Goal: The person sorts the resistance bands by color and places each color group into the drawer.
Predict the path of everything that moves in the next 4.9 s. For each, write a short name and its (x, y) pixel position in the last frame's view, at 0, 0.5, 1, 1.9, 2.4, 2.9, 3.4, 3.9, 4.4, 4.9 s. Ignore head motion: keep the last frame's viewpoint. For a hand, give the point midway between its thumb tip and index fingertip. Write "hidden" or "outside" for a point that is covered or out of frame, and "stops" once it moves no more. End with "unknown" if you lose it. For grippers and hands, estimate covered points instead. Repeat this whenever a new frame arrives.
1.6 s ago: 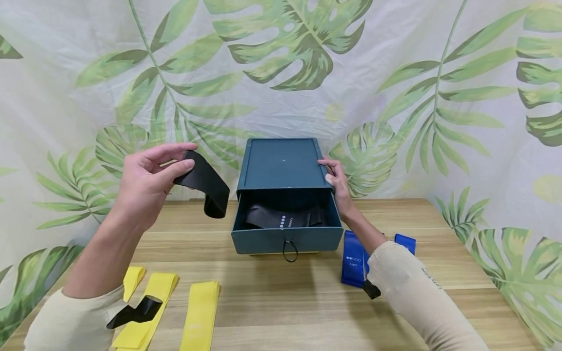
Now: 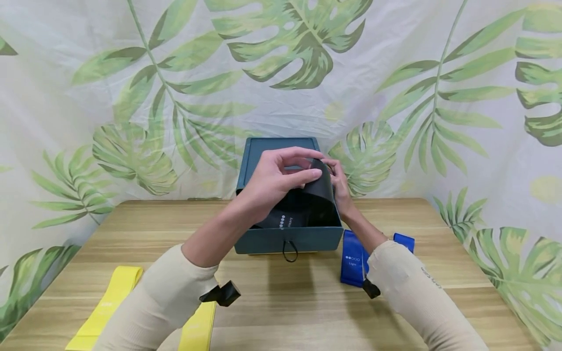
black resistance band: (321, 192) (304, 201) (289, 213) (292, 214) (292, 214) (292, 214) hidden hidden hidden hidden
teal drawer with loop handle: (287, 232) (287, 232) (287, 232) (287, 232) (287, 230) (285, 219) (284, 197) stops
teal drawer with loop handle: hidden hidden hidden hidden hidden hidden (292, 225) (292, 225) (285, 230) (287, 249)
left hand: (309, 165) (278, 180) (257, 195) (264, 213) (282, 266) (279, 250) (278, 218) (274, 237) (279, 251) (278, 283)

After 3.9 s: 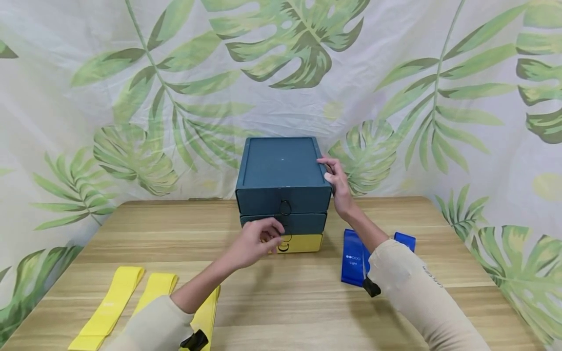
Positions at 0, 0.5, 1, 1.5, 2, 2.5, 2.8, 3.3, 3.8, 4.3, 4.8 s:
teal drawer with loop handle: (288, 224) (284, 230) (286, 249) (285, 255) stops
yellow resistance band: (205, 316) (205, 316) (205, 316) (205, 316) (205, 316) (205, 316) (205, 316) (205, 316) (199, 321) (198, 321) (204, 305)
left hand: (274, 236) (278, 251) (277, 283) (273, 293) (272, 296) (233, 284) (212, 261) (203, 267) (202, 284) (200, 283) (204, 264)

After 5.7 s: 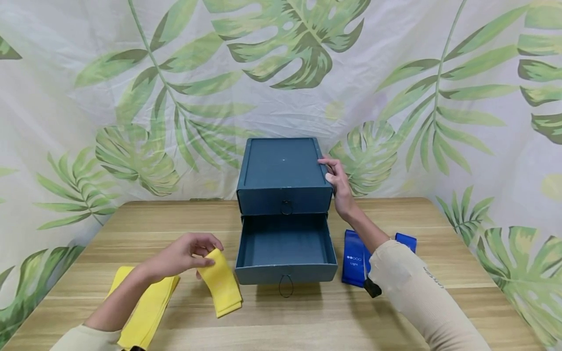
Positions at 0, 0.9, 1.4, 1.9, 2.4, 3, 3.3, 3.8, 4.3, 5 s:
yellow resistance band: (221, 281) (217, 243) (218, 224) (239, 215) (283, 219) (312, 230) (294, 240) (284, 250) (277, 252) (277, 252)
left hand: (210, 257) (206, 227) (204, 208) (223, 198) (269, 202) (296, 213) (276, 222) (260, 232) (253, 234) (210, 226)

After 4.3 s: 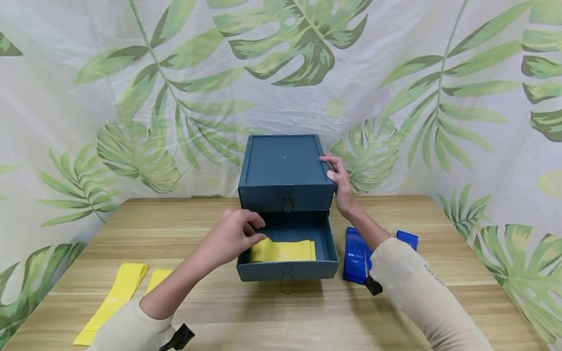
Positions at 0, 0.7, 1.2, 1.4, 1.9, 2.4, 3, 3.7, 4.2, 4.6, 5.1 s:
yellow resistance band: (159, 279) (159, 279) (159, 279) (159, 279) (153, 306) (153, 305) (183, 279) (188, 279) (193, 261) (207, 253) (213, 242)
left hand: (255, 233) (212, 225) (177, 250) (168, 259) (160, 273) (164, 272) (183, 249) (185, 251) (191, 236) (200, 234) (201, 224)

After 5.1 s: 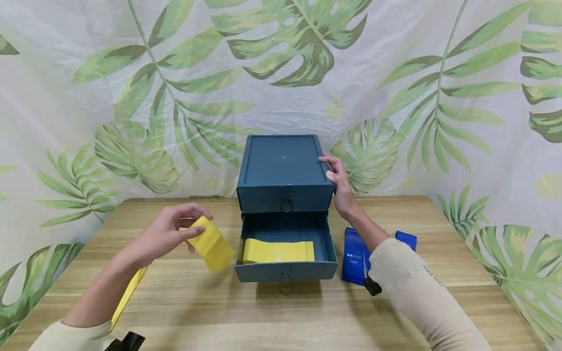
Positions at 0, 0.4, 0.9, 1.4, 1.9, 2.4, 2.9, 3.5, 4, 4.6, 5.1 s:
yellow resistance band: (212, 244) (214, 241) (216, 242) (221, 234) (247, 227) (280, 223) (312, 230) (291, 246) (285, 250) (283, 251) (280, 251)
left hand: (200, 224) (202, 224) (205, 226) (212, 218) (234, 208) (271, 205) (304, 212) (276, 230) (260, 238) (255, 240) (247, 234)

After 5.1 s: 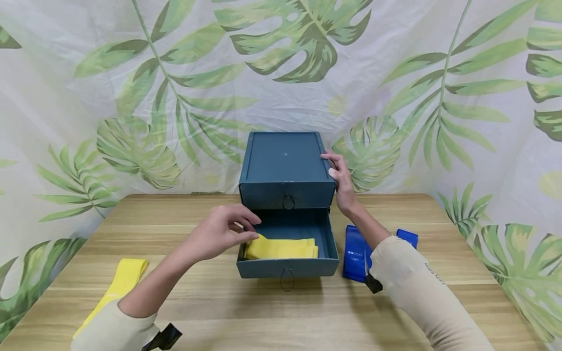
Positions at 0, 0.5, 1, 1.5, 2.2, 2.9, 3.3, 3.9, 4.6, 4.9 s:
yellow resistance band: (116, 289) (116, 289) (116, 289) (116, 289) (113, 302) (158, 278) hidden (210, 234) (283, 208) (312, 220)
left hand: (249, 231) (211, 224) (183, 234) (156, 252) (129, 261) (158, 248) (178, 234) (190, 212) (270, 192) (301, 202)

